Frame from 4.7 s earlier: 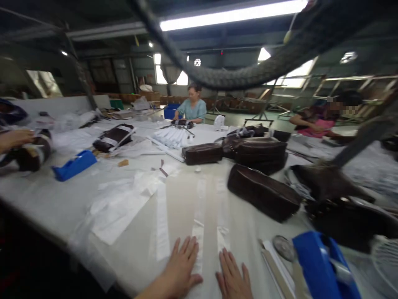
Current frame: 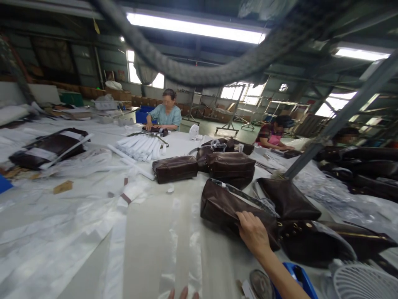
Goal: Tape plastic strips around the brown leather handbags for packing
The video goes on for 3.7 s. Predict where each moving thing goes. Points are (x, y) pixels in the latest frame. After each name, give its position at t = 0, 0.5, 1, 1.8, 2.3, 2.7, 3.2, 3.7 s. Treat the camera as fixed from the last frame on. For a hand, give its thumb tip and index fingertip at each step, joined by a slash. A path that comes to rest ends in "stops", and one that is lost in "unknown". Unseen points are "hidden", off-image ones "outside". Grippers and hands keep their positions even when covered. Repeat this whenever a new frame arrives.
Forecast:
brown leather handbag: (235, 212) (207, 281) outside (179, 293) outside outside (179, 290) (179, 282)
clear plastic strip: (195, 257) (195, 257) (195, 257) (195, 257) outside outside outside outside
right hand: (241, 220)/(236, 214) outside/(223, 294) outside/(199, 290) outside outside outside outside outside

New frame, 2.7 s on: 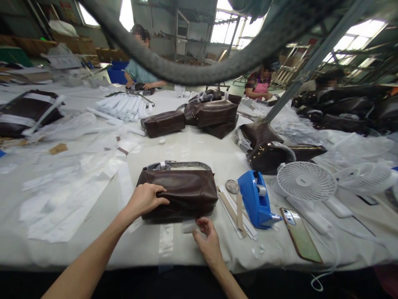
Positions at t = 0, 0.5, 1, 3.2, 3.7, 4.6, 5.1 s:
brown leather handbag: (178, 194) (178, 185) (177, 181) (182, 194) (180, 192) (178, 189) (180, 195)
clear plastic strip: (190, 227) (191, 224) (191, 228) (193, 161) (191, 158) (196, 240) (196, 240)
left hand: (167, 199)/(166, 191) (167, 182)/(162, 182) (166, 173)/(160, 175) (166, 206)/(174, 205) unknown
right hand: (195, 229)/(198, 222) (196, 217)/(195, 213) (194, 229)/(194, 223) (191, 157)/(193, 158) (189, 155)/(191, 155) (209, 216)/(211, 194) (202, 208)/(199, 201)

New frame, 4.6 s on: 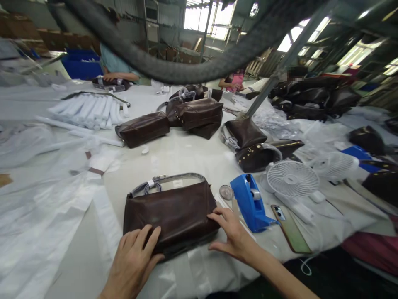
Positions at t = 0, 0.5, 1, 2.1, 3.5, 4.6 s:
brown leather handbag: (171, 217) (174, 223) (174, 221) (174, 217) (174, 218) (174, 226)
left hand: (158, 246)/(159, 227) (155, 243)/(160, 241) (156, 241)/(160, 241) (175, 234)/(192, 232) (129, 253)/(139, 244) (166, 245)/(166, 229)
right hand: (210, 244)/(209, 217) (200, 232)/(196, 224) (205, 227)/(200, 224) (211, 222)/(199, 217) (212, 221)/(190, 211) (211, 228)/(191, 223)

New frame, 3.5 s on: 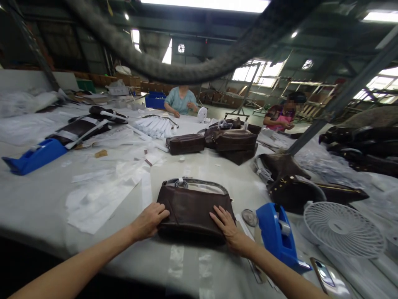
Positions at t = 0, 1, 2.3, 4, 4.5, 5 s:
brown cardboard strip: (258, 239) (258, 239) (258, 239) hidden (15, 178) hidden
left hand: (157, 222)/(165, 218) (187, 222)/(189, 213) (193, 244)/(205, 234) unknown
right hand: (229, 234)/(210, 213) (227, 241)/(209, 224) (199, 234)/(200, 210) unknown

